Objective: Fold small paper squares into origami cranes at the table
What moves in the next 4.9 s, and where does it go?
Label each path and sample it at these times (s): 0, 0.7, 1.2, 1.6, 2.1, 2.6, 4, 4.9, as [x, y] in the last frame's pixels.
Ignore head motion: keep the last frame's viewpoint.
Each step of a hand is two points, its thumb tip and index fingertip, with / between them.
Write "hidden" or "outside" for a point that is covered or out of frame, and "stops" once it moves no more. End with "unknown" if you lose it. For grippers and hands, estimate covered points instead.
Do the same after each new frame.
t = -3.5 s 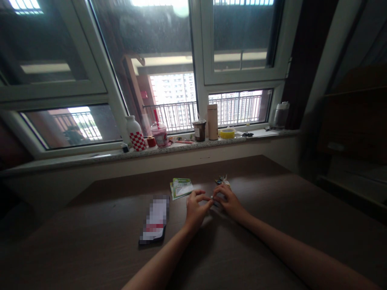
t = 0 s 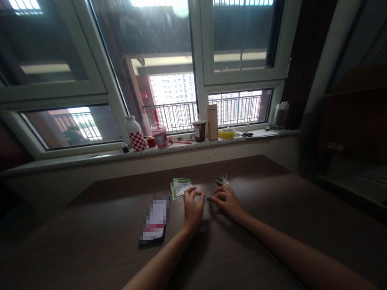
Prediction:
left hand: [202, 194]/[203, 196] [202, 195]/[205, 192] [206, 197]/[206, 200] [208, 198]/[208, 202] [207, 197]/[208, 201] [207, 200]/[210, 204] [207, 199]/[209, 203] [205, 197]/[207, 201]

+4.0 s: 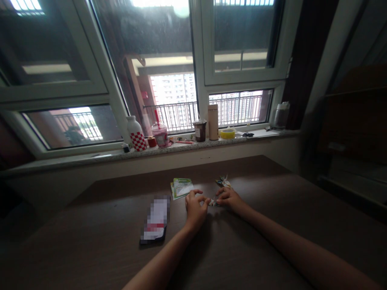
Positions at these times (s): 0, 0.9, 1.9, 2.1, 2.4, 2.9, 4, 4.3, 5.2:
small patterned origami crane: [213, 201] [212, 200] [213, 199] [213, 198] [215, 190] [221, 186] hidden hidden hidden
left hand: [208, 199]/[210, 202] [206, 197]/[208, 200] [206, 196]/[206, 200] [206, 196]/[207, 200] [207, 197]/[206, 197] [209, 202]/[209, 201] [201, 199]/[195, 188] [201, 199]/[193, 191] [187, 194]/[190, 194]
right hand: [214, 201]/[218, 203] [214, 199]/[217, 200] [216, 203]/[216, 198] [216, 202]/[216, 198] [220, 195]/[220, 193] [224, 191]/[225, 192] [220, 197]/[216, 196] [218, 200]/[215, 201] [218, 199]/[215, 201]

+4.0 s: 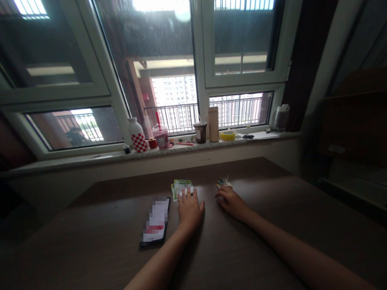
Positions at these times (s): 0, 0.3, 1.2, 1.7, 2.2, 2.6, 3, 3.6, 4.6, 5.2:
left hand: [202, 201]/[195, 190] [201, 201]/[193, 193] [187, 196]/[190, 196] [192, 197]/[192, 196] [190, 196]/[193, 196] [188, 197]/[192, 195] [189, 197]/[193, 194] [185, 192]/[186, 190] [191, 193]/[194, 193] [189, 192]/[191, 192]
right hand: [220, 199]/[216, 198] [219, 202]/[215, 203] [218, 201]/[216, 203] [218, 202]/[216, 204] [218, 202]/[216, 204] [218, 202]/[217, 204] [218, 202]/[217, 204] [218, 202]/[217, 205] [214, 207]/[201, 202] [209, 209]/[193, 202]

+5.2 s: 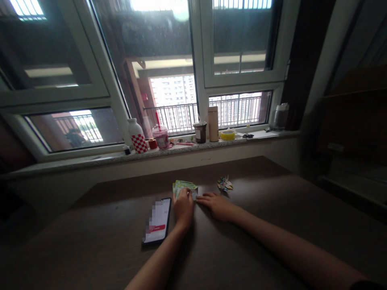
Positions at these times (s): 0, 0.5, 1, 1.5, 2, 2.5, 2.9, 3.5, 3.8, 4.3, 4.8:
green and white paper square: [190, 193] [193, 190] [208, 198] [210, 203] stops
left hand: [190, 192]/[192, 192] [193, 193]/[196, 192] [206, 204]/[209, 205] [213, 211]/[212, 210] [210, 208]/[210, 211] [206, 204]/[209, 200] [208, 206]/[210, 208] [210, 206]/[210, 207] [210, 208]/[212, 209] [208, 207]/[210, 206] [208, 207]/[210, 206]
right hand: [210, 208]/[194, 202] [214, 201]/[202, 201] [219, 209]/[212, 204] [218, 215]/[213, 212] [218, 207]/[217, 209] [220, 204]/[215, 204] [220, 206]/[214, 205] [219, 207]/[210, 204] [218, 205]/[214, 203] [218, 206]/[213, 203] [217, 207]/[210, 205]

